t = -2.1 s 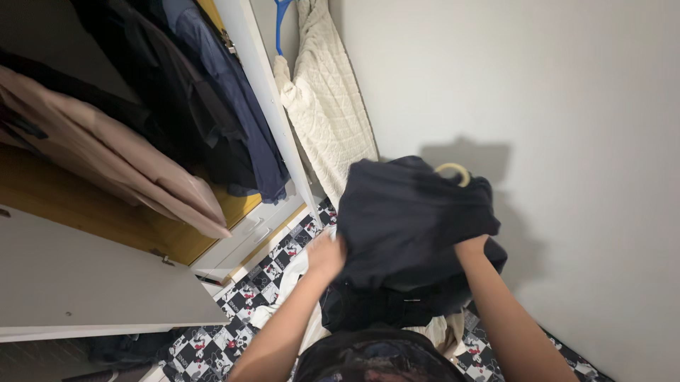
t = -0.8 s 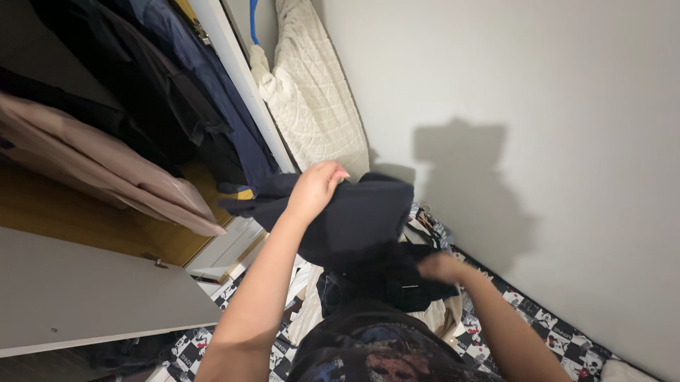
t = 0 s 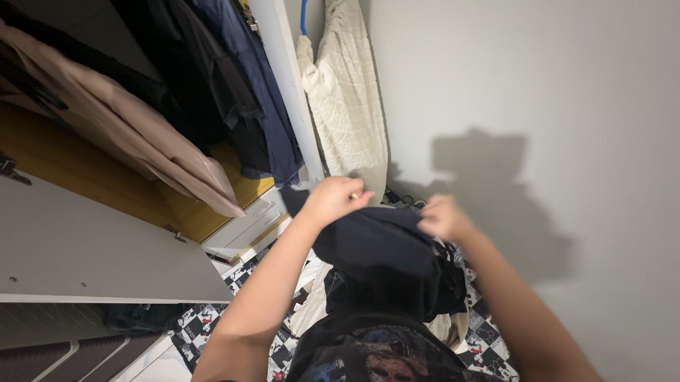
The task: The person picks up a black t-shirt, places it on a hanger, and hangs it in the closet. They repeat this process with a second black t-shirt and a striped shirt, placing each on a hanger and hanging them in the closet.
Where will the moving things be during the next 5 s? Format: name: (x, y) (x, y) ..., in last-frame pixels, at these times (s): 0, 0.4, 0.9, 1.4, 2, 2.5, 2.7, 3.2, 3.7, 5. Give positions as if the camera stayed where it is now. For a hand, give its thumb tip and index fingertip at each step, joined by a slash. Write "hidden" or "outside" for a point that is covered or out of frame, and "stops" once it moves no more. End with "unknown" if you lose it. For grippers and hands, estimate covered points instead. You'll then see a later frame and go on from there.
black t-shirt: (377, 246) (366, 240) (390, 240) (388, 248) (395, 256) (406, 261) (400, 268) (406, 239) (429, 247) (394, 206)
cream plastic hanger: (356, 196) (377, 195) (399, 193) (369, 184) (399, 204) (430, 232) (427, 226) (480, 192) (432, 197) (441, 178)
left hand: (371, 197)/(352, 197) (382, 179)/(364, 183) (400, 180)/(391, 180) (382, 175)/(370, 176) (394, 182)/(390, 179) (353, 232)/(361, 216) (363, 252)/(373, 242) (292, 187)/(291, 188) (354, 208)/(338, 192) (434, 256)/(429, 231)
right hand: (420, 226)/(425, 222) (430, 216)/(435, 209) (409, 217)/(411, 202) (454, 233)/(477, 241) (413, 230)/(419, 226) (445, 240)/(456, 233) (443, 237)/(449, 229) (484, 204)/(489, 208) (441, 208)/(437, 203) (437, 188)/(427, 183)

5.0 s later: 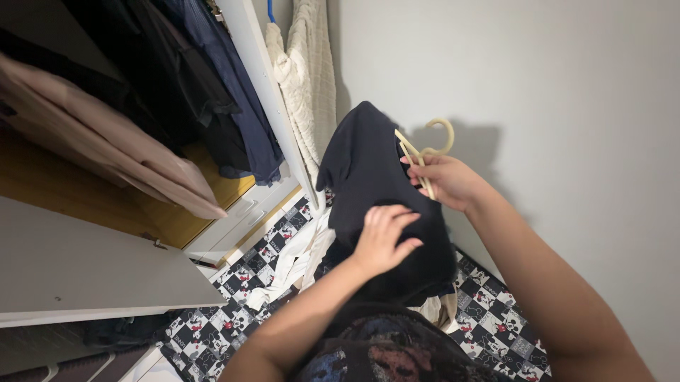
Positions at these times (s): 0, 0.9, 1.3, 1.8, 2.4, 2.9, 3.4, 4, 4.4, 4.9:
black t-shirt: (374, 191) (412, 266) (406, 243) (440, 222) (446, 212) (418, 214) (421, 216) (400, 177) (405, 143) (400, 168)
cream plastic hanger: (419, 157) (437, 176) (426, 159) (478, 162) (501, 223) (442, 244) (428, 250) (427, 215) (447, 180) (474, 174)
black t-shirt with gray neck seam: (353, 289) (353, 289) (353, 289) (353, 289) (353, 289) (369, 193) (369, 205) (413, 125) (409, 255) (420, 326)
left hand: (418, 237)/(410, 213) (387, 228)/(383, 226) (398, 269)/(380, 256) (334, 253)/(330, 253) (339, 258)/(334, 258) (352, 262)/(343, 258) (380, 281)/(368, 282) (399, 207)/(413, 213) (404, 182)/(409, 185) (355, 208)/(361, 201)
right hand: (415, 168)/(405, 164) (424, 176)/(420, 182) (419, 153)/(417, 160) (475, 167)/(469, 172) (495, 220)/(497, 225) (437, 237)/(431, 242) (426, 241)/(417, 248) (417, 229)/(421, 228) (434, 196)/(429, 187) (473, 194)/(455, 184)

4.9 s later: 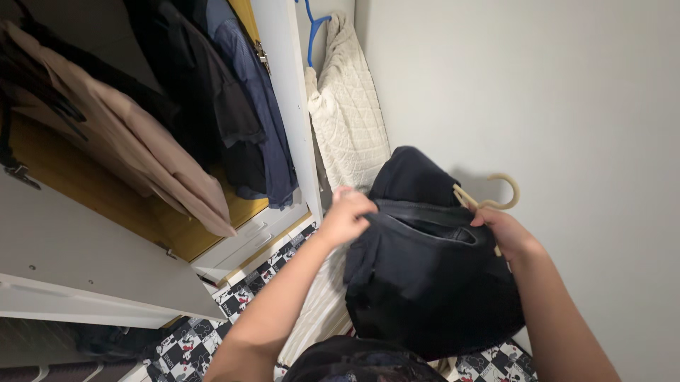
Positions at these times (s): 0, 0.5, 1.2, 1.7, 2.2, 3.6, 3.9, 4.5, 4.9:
black t-shirt: (416, 178) (397, 288) stops
cream plastic hanger: (478, 206) (391, 258) stops
black t-shirt with gray neck seam: (425, 276) (360, 252) (337, 256) (321, 251) (374, 261) (404, 283) (370, 272) (407, 285) (406, 293)
left hand: (367, 222)/(373, 215) (378, 190)/(379, 180) (303, 181)/(298, 185) (310, 183)/(302, 188) (349, 231)/(351, 222) (368, 286)/(367, 275) (394, 235)/(401, 238) (377, 298)/(380, 290) (377, 289)/(382, 289)
right hand: (475, 223)/(460, 213) (393, 237)/(392, 210) (368, 273)/(381, 261) (340, 270)/(346, 263) (421, 238)/(413, 237) (429, 268)/(411, 260) (411, 304)/(405, 294) (423, 280)/(405, 267) (445, 315)/(417, 290)

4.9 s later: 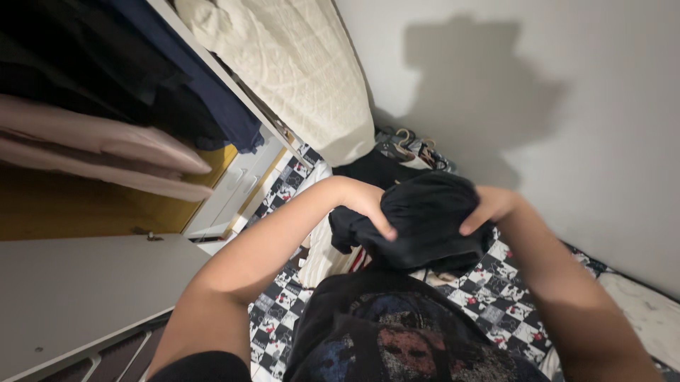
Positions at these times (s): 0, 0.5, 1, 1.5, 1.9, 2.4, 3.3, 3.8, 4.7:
black t-shirt: (374, 171) (374, 171) (374, 171) (374, 171) (374, 171) (374, 171) (374, 171) (374, 171) (452, 234)
cream plastic hanger: hidden hidden (390, 184) (390, 184) (389, 177) hidden hidden (387, 189) (429, 131)
black t-shirt with gray neck seam: (423, 221) (421, 206) (439, 90) (369, 159) (372, 145) (374, 181) (374, 176) (373, 176) (407, 155)
left hand: (388, 232)/(395, 225) (387, 198)/(402, 185) (393, 101)/(386, 84) (359, 156)/(372, 151) (352, 144)/(378, 133) (352, 192)/(370, 186) (344, 187)/(370, 186) (358, 186)/(377, 187) (370, 101)/(401, 93)
right hand: (470, 230)/(435, 209) (477, 230)/(462, 215) (468, 138)/(468, 120) (400, 196)/(411, 180) (393, 200)/(395, 194) (377, 210)/(376, 210) (392, 201)/(386, 200) (386, 209)/(386, 206) (430, 142)/(420, 147)

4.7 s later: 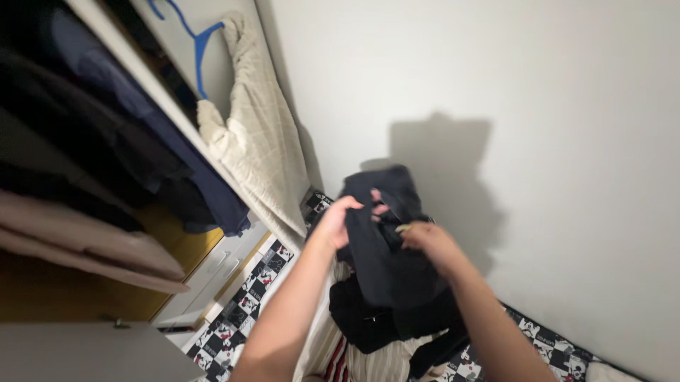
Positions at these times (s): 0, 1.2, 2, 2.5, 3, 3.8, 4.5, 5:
black t-shirt: (430, 313) (375, 222) hidden hidden hidden (313, 251) (337, 261) (352, 266)
cream plastic hanger: (404, 228) (414, 256) (333, 232) (352, 208) (380, 170) (376, 188) (380, 302) (385, 305)
black t-shirt with gray neck seam: (388, 244) (358, 255) (362, 282) (342, 274) (360, 255) (404, 296) (360, 305) (354, 313)
left hand: (357, 203)/(380, 196) (320, 214)/(336, 209) (365, 293)/(394, 279) (310, 314)/(339, 294) (324, 311)/(328, 288) (295, 282)/(302, 270) (273, 242)/(306, 229) (233, 246)/(264, 230)
right hand: (405, 233)/(398, 237) (419, 216)/(425, 232) (338, 201)/(333, 218) (375, 152)/(366, 168) (402, 138)/(388, 152) (406, 156)/(418, 184) (392, 239)/(405, 262) (422, 242)/(426, 269)

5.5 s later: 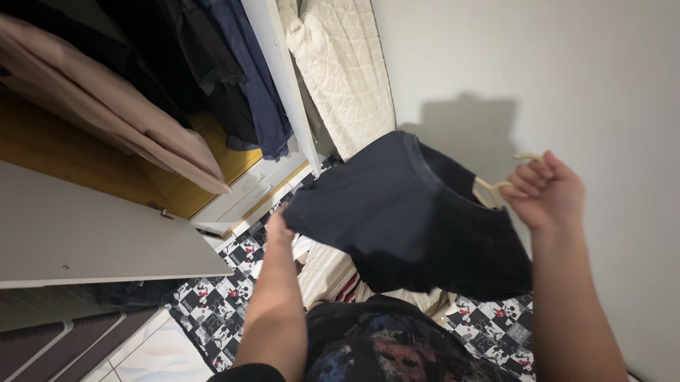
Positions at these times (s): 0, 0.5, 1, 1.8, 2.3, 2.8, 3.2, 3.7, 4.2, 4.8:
cream plastic hanger: (497, 188) (432, 173) (444, 168) (456, 152) (452, 152) (449, 146) (491, 150) (527, 149) (521, 144) (451, 153)
black t-shirt with gray neck seam: (409, 223) (394, 210) (410, 213) (403, 208) (403, 195) (409, 197) (422, 189) (438, 196) (442, 193) (429, 192)
left hand: (288, 203)/(294, 201) (397, 204)/(396, 180) (429, 201)/(429, 184) (378, 175)/(377, 163) (375, 201)/(376, 203) (313, 201)/(314, 208) (334, 180)/(358, 186) (338, 186)/(354, 188) (268, 237)/(272, 244) (388, 152)/(382, 135)
right hand: (546, 151)/(547, 176) (474, 140)/(465, 156) (483, 148)/(468, 158) (497, 129)/(477, 138) (487, 131)/(469, 135) (471, 116)/(469, 135) (527, 110)/(539, 139) (555, 115)/(573, 139) (569, 109)/(581, 138) (468, 118)/(476, 139)

